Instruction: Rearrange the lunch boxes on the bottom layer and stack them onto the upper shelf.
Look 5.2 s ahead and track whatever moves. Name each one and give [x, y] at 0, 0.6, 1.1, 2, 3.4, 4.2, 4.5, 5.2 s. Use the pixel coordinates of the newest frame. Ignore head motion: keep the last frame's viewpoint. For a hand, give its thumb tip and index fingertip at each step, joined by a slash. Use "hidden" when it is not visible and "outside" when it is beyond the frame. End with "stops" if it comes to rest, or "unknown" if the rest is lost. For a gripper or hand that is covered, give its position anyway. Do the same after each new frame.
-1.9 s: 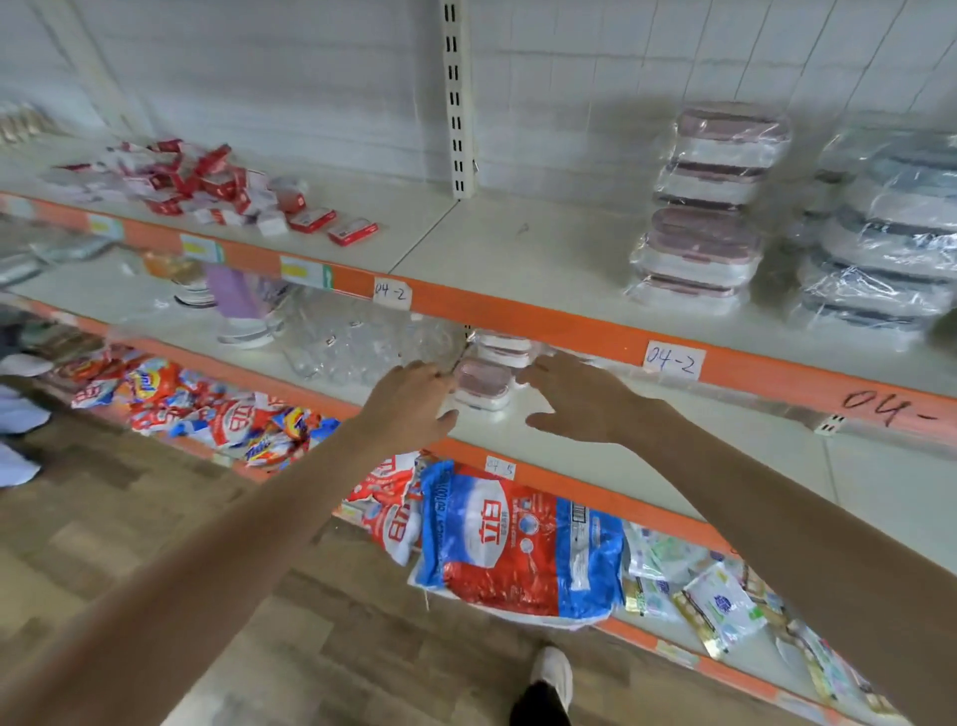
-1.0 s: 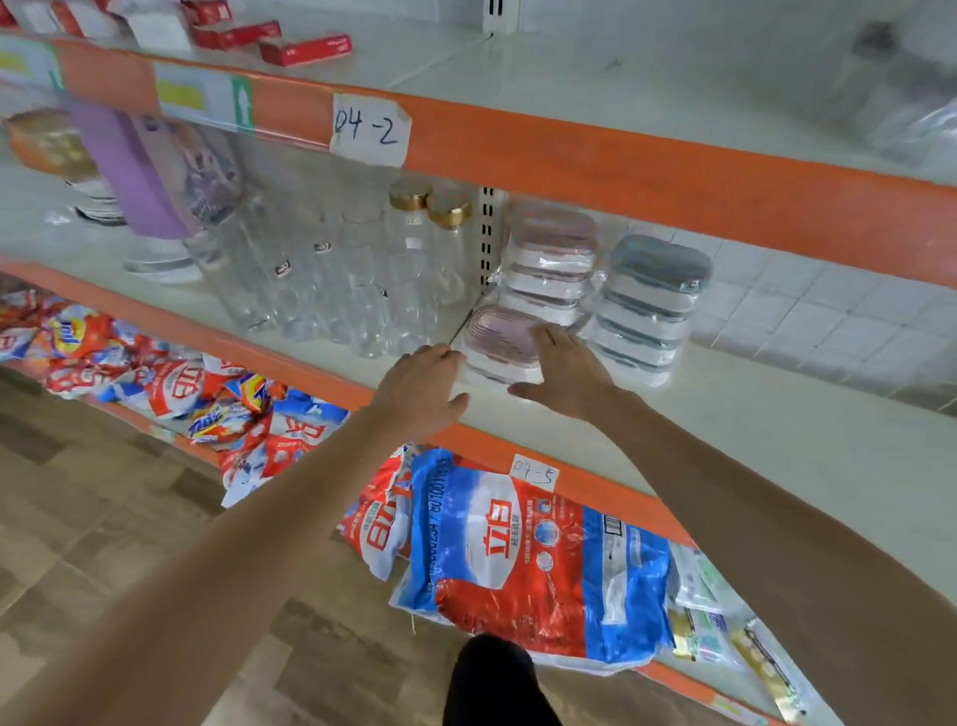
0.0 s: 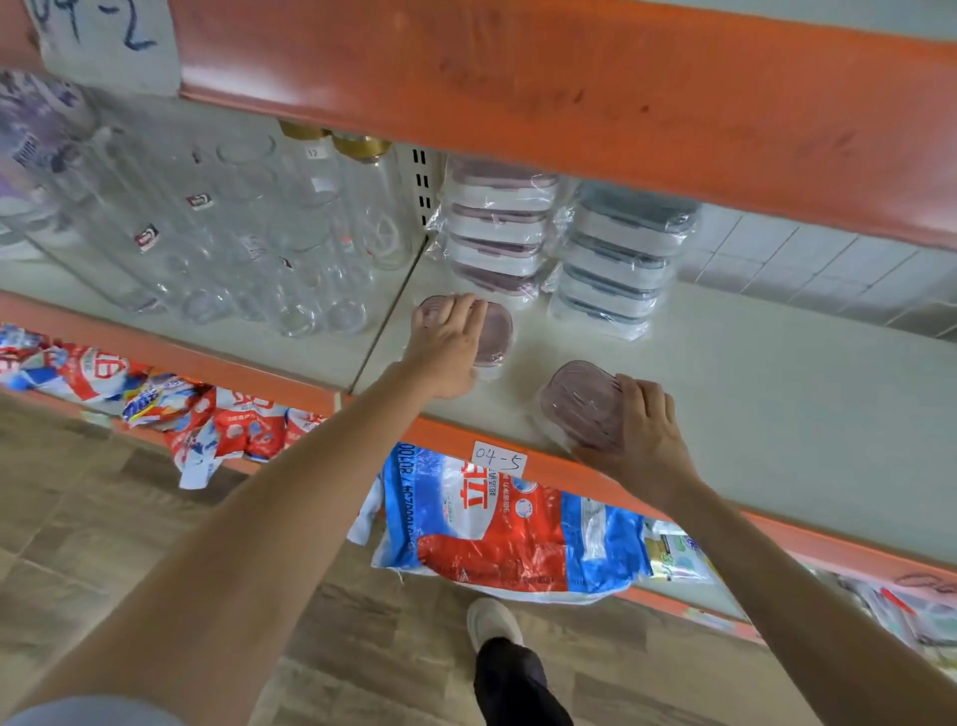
pink-lidded wrapped lunch box: [583, 406] [559, 482] outside hidden outside stops
pink-lidded wrapped lunch box: [470, 332] [458, 425] hidden hidden hidden hidden hidden hidden
left hand: [477, 366]/[479, 291] [463, 478]/[457, 360] outside/[669, 177] unknown
right hand: [573, 450]/[616, 378] [551, 541]/[594, 437] outside unknown

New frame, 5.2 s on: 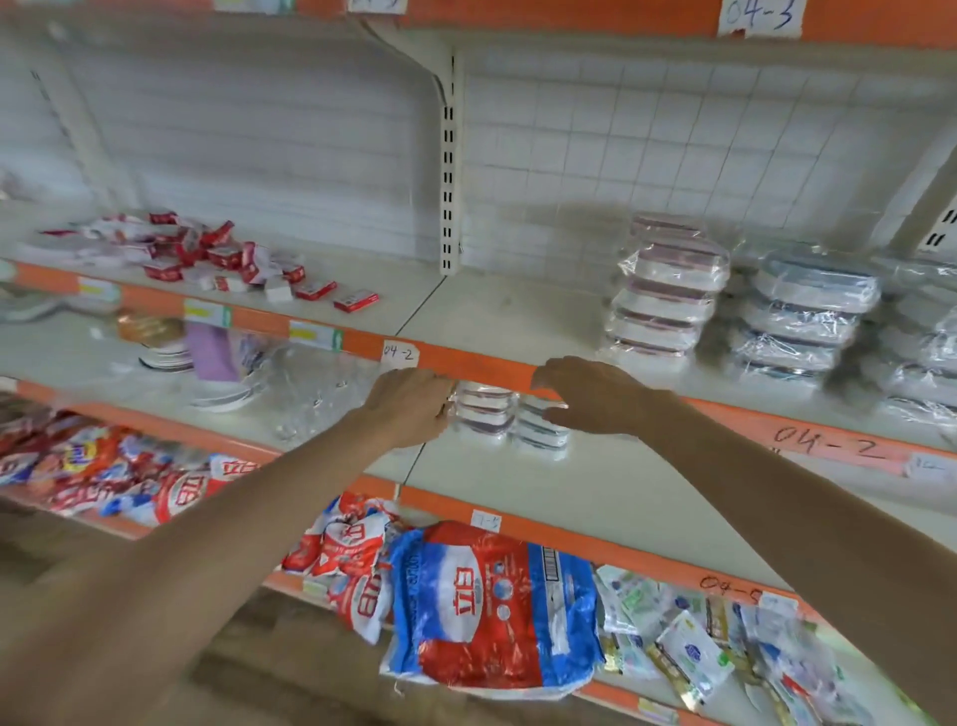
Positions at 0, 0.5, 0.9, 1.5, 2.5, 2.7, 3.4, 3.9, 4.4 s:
gray-lidded wrapped lunch box: hidden [543, 409] [543, 409] [542, 395] [570, 472] [552, 480] [463, 435] [456, 334] [511, 300]
gray-lidded wrapped lunch box: hidden [541, 423] [541, 423] [541, 423] [524, 453] [502, 463] [389, 404] [418, 291] [461, 267]
left hand: [445, 400]/[448, 383] [443, 460]/[435, 444] [495, 440]/[486, 423] [526, 409]/[520, 394] [522, 480]/[526, 425] [502, 496]/[500, 441] [397, 445]/[377, 382] [433, 324]/[402, 273] [469, 289]/[453, 248]
right hand: [541, 404]/[527, 375] [516, 487]/[508, 449] [538, 462]/[546, 430] [536, 406]/[558, 376] [562, 492]/[587, 462] [544, 502]/[569, 469] [460, 469]/[474, 407] [456, 363]/[456, 315] [510, 319]/[522, 283]

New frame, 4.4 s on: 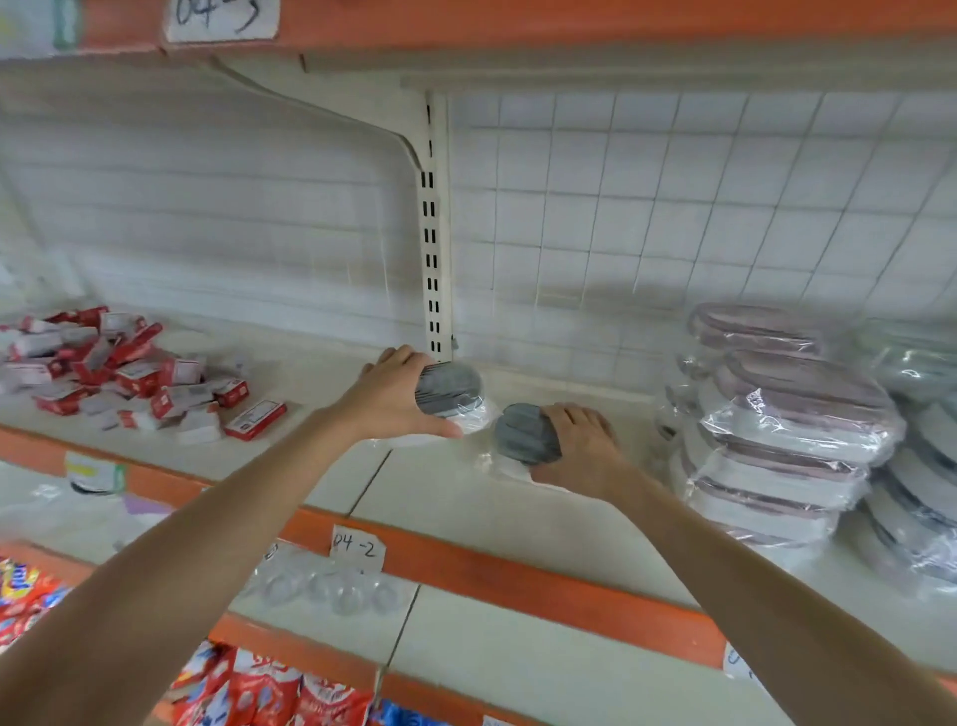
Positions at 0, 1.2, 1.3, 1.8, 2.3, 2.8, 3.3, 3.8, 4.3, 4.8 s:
gray-lidded wrapped lunch box: [528, 437] [556, 432] stops
gray-lidded wrapped lunch box: [452, 395] [564, 392] stops
left hand: [464, 432]/[441, 363] [558, 422]/[554, 354] [544, 428]/[529, 354] [538, 434]/[516, 382] [532, 429]/[515, 387] [455, 462]/[449, 442] [371, 571]/[363, 559] outside/[406, 695] [518, 649]/[512, 608] [549, 600]/[542, 572]
right hand: [526, 465]/[541, 403] [589, 398]/[577, 371] [583, 402]/[576, 375] [582, 408]/[582, 371] [602, 394]/[581, 374] [507, 453]/[495, 429] [424, 550]/[409, 527] outside/[456, 699] [560, 658]/[562, 615] [562, 595]/[581, 537]

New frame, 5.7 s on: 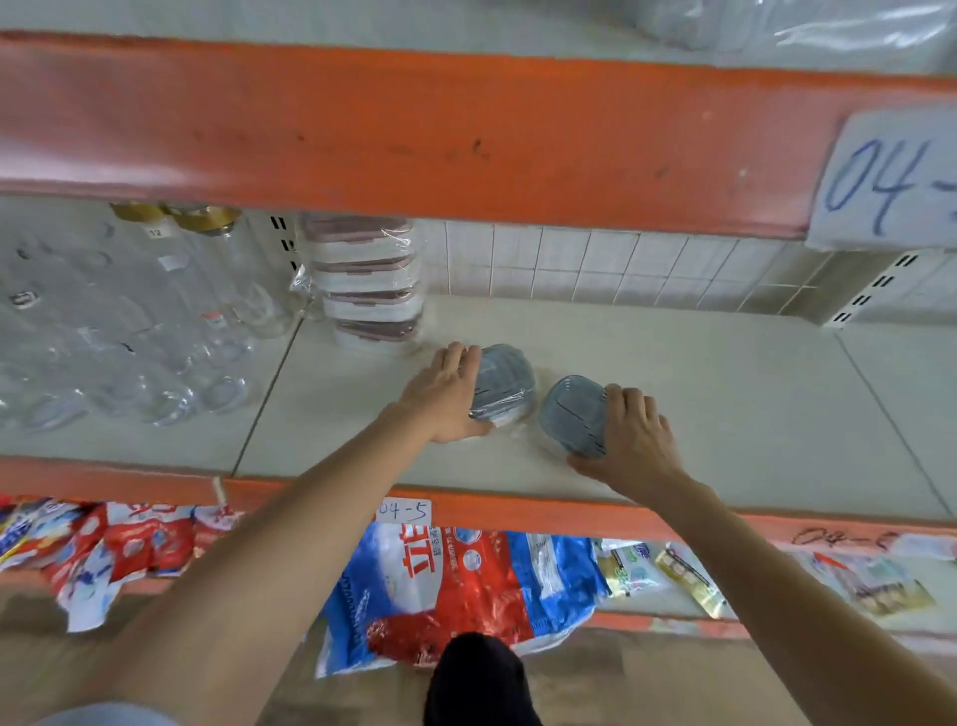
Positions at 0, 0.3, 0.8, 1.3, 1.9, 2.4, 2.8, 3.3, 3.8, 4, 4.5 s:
gray-lidded wrapped lunch box: [576, 415] [570, 438] [492, 520] [134, 552] outside outside outside outside stops
gray-lidded wrapped lunch box: [498, 385] [482, 426] [378, 532] outside hidden outside outside outside outside outside outside
left hand: [496, 425]/[476, 347] [478, 467]/[458, 380] [351, 589]/[373, 447] outside unknown
right hand: [564, 452]/[606, 386] [569, 477]/[596, 401] [516, 571]/[511, 449] outside/[214, 361] outside outside outside outside outside outside outside

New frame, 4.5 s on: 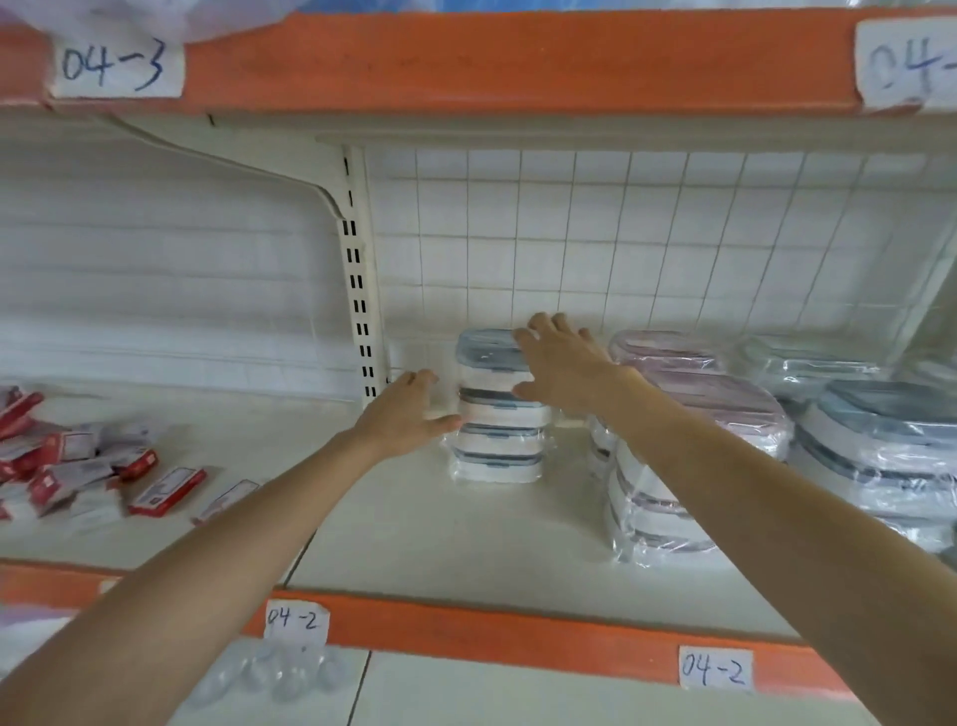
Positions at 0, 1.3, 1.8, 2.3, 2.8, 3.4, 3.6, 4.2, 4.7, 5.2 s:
pink-lidded wrapped lunch box: hidden hidden hidden [446, 569] [440, 551] [530, 635] [520, 668] outside outside [467, 677]
pink-lidded wrapped lunch box: hidden hidden hidden [446, 586] [446, 586] [453, 574] [458, 594] [442, 713] outside [309, 638]
left hand: [465, 417]/[437, 377] outside outside/[405, 723] [430, 625]/[413, 588] [437, 593]/[415, 536] [446, 604]/[455, 545] [458, 632]/[448, 558] outside/[431, 668] outside outside/[311, 550]
right hand: [512, 382]/[513, 331] outside outside/[480, 713] [467, 610]/[471, 563] [443, 578]/[455, 529] [523, 667]/[542, 609] [514, 699]/[533, 629] outside/[537, 688] outside outside/[478, 589]

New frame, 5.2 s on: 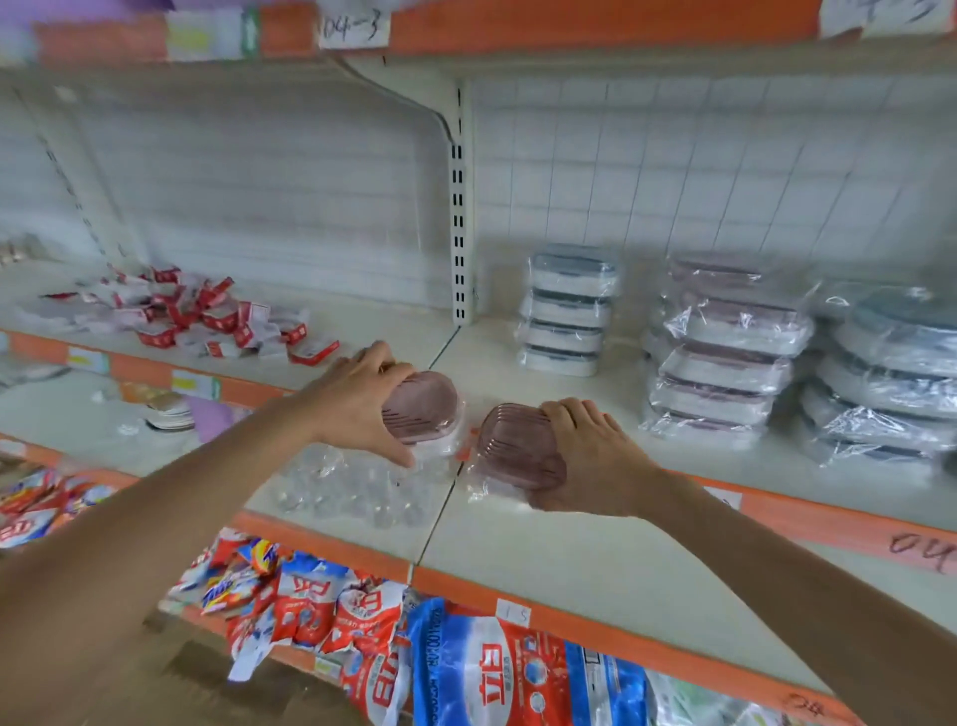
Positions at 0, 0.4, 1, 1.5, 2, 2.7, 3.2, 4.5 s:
pink-lidded wrapped lunch box: [519, 449] [530, 353] [542, 405] [542, 405] [542, 405] [542, 405] [542, 405] hidden
pink-lidded wrapped lunch box: [422, 412] [453, 306] [547, 360] [543, 368] [553, 360] [548, 360] [548, 360] hidden
left hand: [421, 466]/[423, 367] [459, 344]/[446, 274] [544, 392]/[553, 328] [524, 405]/[536, 329] [530, 393]/[541, 337] [477, 389]/[463, 352] [416, 550]/[407, 504] [479, 521]/[465, 490]
right hand: [519, 497]/[532, 407] [534, 391]/[543, 322] [559, 398]/[590, 317] [554, 394]/[562, 339] [557, 389]/[563, 342] [526, 376]/[526, 333] [474, 532]/[461, 486] [506, 500]/[507, 452]

